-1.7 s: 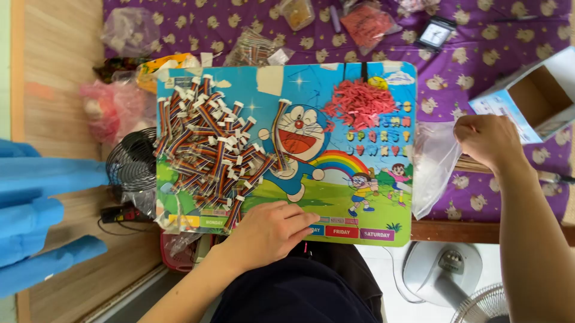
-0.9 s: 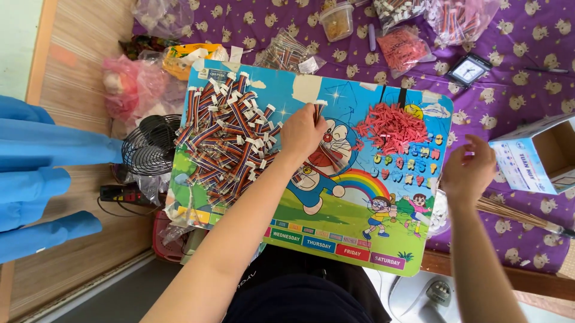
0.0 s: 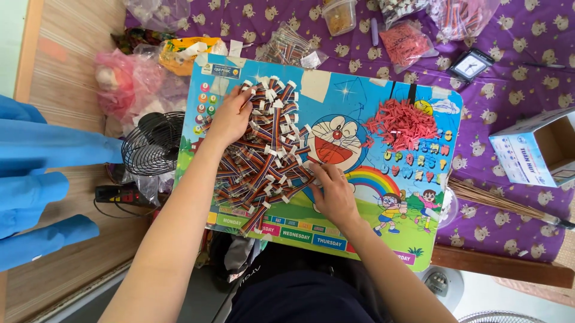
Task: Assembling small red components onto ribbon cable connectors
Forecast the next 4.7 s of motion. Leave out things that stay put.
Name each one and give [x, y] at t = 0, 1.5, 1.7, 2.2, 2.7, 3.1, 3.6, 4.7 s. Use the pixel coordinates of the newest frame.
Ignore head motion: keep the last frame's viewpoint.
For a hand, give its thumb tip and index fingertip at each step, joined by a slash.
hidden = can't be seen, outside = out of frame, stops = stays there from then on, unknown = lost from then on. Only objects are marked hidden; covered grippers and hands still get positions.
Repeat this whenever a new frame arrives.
pile of small red pieces: [402, 124] [411, 120] [409, 127] [418, 128] [408, 129] stops
ribbon cable with white connector: hidden [365, 220] [367, 222] [369, 222] [366, 221] [364, 212] [366, 206] [358, 227]
ribbon cable with white connector: hidden [371, 110] [358, 118] [395, 129] [360, 146] [355, 144] [369, 153] [352, 220]
left hand: [250, 103]/[255, 87] [414, 139]/[436, 128] [387, 151]/[407, 140] [393, 129]/[399, 126] [359, 153]/[354, 151] [352, 152]/[349, 145] [365, 160]/[365, 159] [369, 227]/[375, 217]
right hand: [313, 185]/[310, 168] [380, 215]/[375, 212] [382, 219]/[378, 214] [384, 219]/[379, 214] [383, 218]/[378, 212] [379, 205]/[375, 201] [382, 195]/[376, 193] [369, 222]/[361, 220]

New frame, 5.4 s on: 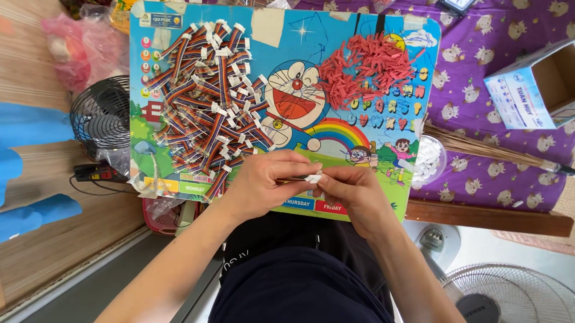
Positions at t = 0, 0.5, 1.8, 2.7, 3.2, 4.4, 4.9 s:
ribbon cable with white connector: [301, 182] [306, 184] [323, 199] [379, 188] [379, 188] hidden hidden
ribbon cable with white connector: [295, 179] [299, 173] [305, 195] [380, 185] [380, 185] hidden hidden
ribbon cable with white connector: hidden hidden hidden [293, 154] [313, 167] [302, 173] [311, 175]
ribbon cable with white connector: hidden hidden hidden [287, 149] [314, 106] [300, 169] [297, 172]
left hand: [314, 185]/[320, 169] [304, 175]/[316, 164] [313, 200]/[320, 187] [298, 156]/[303, 150] [313, 119]/[306, 114] [317, 175]/[320, 163] [306, 176]/[322, 166]
right hand: [318, 177]/[312, 177] [324, 184]/[318, 179] [318, 199]/[310, 189] [305, 163]/[307, 145] [328, 154]/[327, 152] [320, 171]/[315, 175] [324, 178]/[318, 170]

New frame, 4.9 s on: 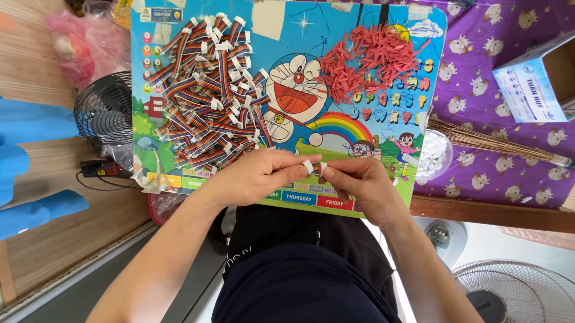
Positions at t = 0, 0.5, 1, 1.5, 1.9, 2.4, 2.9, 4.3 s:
ribbon cable with white connector: [310, 169] [318, 181] [358, 178] [401, 173] [401, 173] [401, 173] [401, 173] hidden
ribbon cable with white connector: [295, 165] [300, 177] [367, 173] [401, 171] [401, 171] [401, 171] [401, 171] hidden
ribbon cable with white connector: hidden hidden hidden [310, 160] [311, 160] [311, 161] [308, 180] [320, 166]
ribbon cable with white connector: hidden hidden hidden [313, 122] [321, 106] [329, 122] [311, 149] [298, 166]
left hand: [305, 170]/[321, 160] [309, 181]/[319, 167] [242, 134]/[243, 125] [323, 133]/[319, 133] [323, 114]/[316, 111] [333, 130]/[341, 117] [329, 159]/[332, 148] [312, 167]/[325, 153]
right hand: [324, 171]/[317, 164] [314, 183]/[307, 174] [380, 171]/[383, 175] [333, 157]/[331, 150] [334, 154]/[332, 146] [334, 146]/[327, 146] [333, 156]/[328, 152] [331, 169]/[325, 163]

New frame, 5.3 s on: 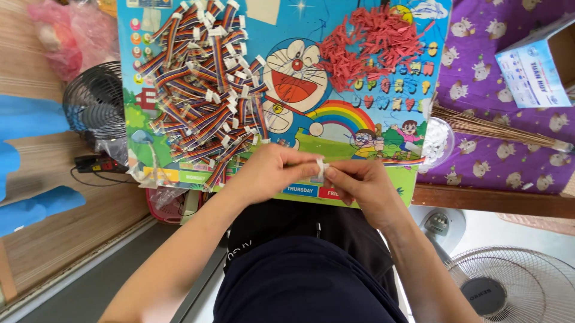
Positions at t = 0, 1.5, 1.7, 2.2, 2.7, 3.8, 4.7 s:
ribbon cable with white connector: [329, 170] [407, 159] [407, 159] [407, 159] [407, 159] hidden hidden
ribbon cable with white connector: [309, 165] [407, 161] [407, 161] [407, 161] [407, 161] hidden hidden
ribbon cable with white connector: hidden [324, 144] [321, 142] [317, 144] [308, 142] [309, 139] [315, 150]
ribbon cable with white connector: hidden hidden [333, 88] [324, 92] [317, 102] [306, 135] [295, 150]
left hand: [317, 170]/[322, 159] [346, 90]/[350, 90] [333, 101]/[325, 99] [319, 102]/[321, 97] [316, 113]/[313, 107] [318, 142]/[326, 132] [304, 150]/[321, 137]
right hand: [330, 174]/[323, 168] [342, 145]/[341, 139] [346, 138]/[343, 134] [342, 138]/[337, 135] [332, 132]/[326, 132] [337, 141]/[335, 120] [325, 150]/[321, 144]

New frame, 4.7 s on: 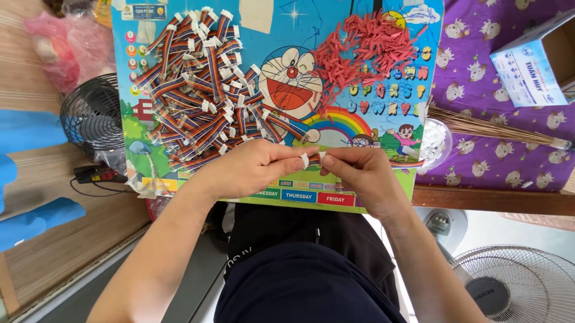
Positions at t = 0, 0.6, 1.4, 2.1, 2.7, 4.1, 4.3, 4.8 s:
ribbon cable with white connector: [312, 159] [323, 172] hidden hidden hidden hidden hidden hidden
ribbon cable with white connector: [291, 161] [303, 171] hidden hidden hidden hidden hidden hidden
ribbon cable with white connector: hidden hidden [322, 124] [311, 164] [307, 162] [319, 176] [317, 179] [348, 176]
ribbon cable with white connector: hidden hidden [299, 112] [316, 115] [303, 151] [293, 176] [298, 177] [358, 189]
left hand: [300, 160]/[317, 146] [309, 174]/[318, 160] [326, 121]/[317, 123] [322, 128]/[326, 114] [316, 166]/[321, 153] [291, 177]/[310, 166] [304, 178]/[317, 163] [268, 140]/[280, 127]
right hand: [322, 159]/[317, 153] [318, 173]/[311, 165] [323, 148]/[320, 140] [335, 149]/[324, 153] [324, 160]/[319, 160] [314, 181]/[309, 170] [312, 183]/[307, 173] [370, 170]/[369, 174]

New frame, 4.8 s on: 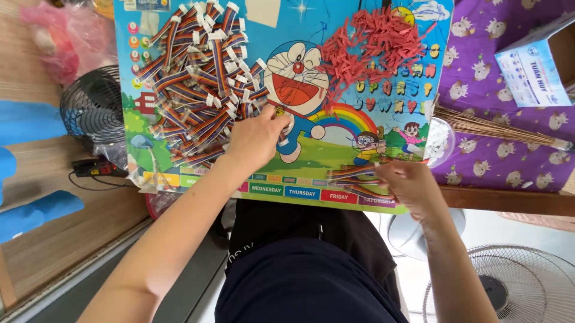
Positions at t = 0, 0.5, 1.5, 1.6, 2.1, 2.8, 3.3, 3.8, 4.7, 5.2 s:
ribbon cable with white connector: [355, 175] [406, 165] hidden hidden hidden hidden hidden hidden hidden hidden
ribbon cable with white connector: [275, 124] [330, 119] [327, 144] [327, 145] [322, 147] [320, 161] [351, 168] [413, 164] stops
ribbon cable with white connector: hidden [311, 153] [323, 152] [322, 153] [333, 156] [335, 166] [347, 182] hidden hidden hidden
ribbon cable with white connector: hidden hidden hidden hidden hidden hidden [266, 103] [315, 132] [312, 128] [304, 138]
ribbon cable with white connector: hidden hidden hidden hidden hidden hidden hidden [322, 137] [318, 147] [310, 145]
left hand: [273, 137]/[286, 125] [332, 132]/[333, 126] [336, 160]/[341, 147] [335, 159]/[342, 146] [329, 144]/[340, 137] [321, 169]/[332, 155] [280, 120]/[278, 110] [316, 136]/[319, 136] [323, 132]/[328, 128] [318, 149]/[321, 138]
right hand: [377, 169]/[375, 174] [332, 155]/[331, 149] [343, 156]/[348, 141] [343, 156]/[345, 149] [345, 157]/[337, 156] [331, 163]/[324, 157] [370, 166]/[363, 171] [334, 134]/[323, 131] [331, 130]/[320, 139] [328, 153]/[333, 131]

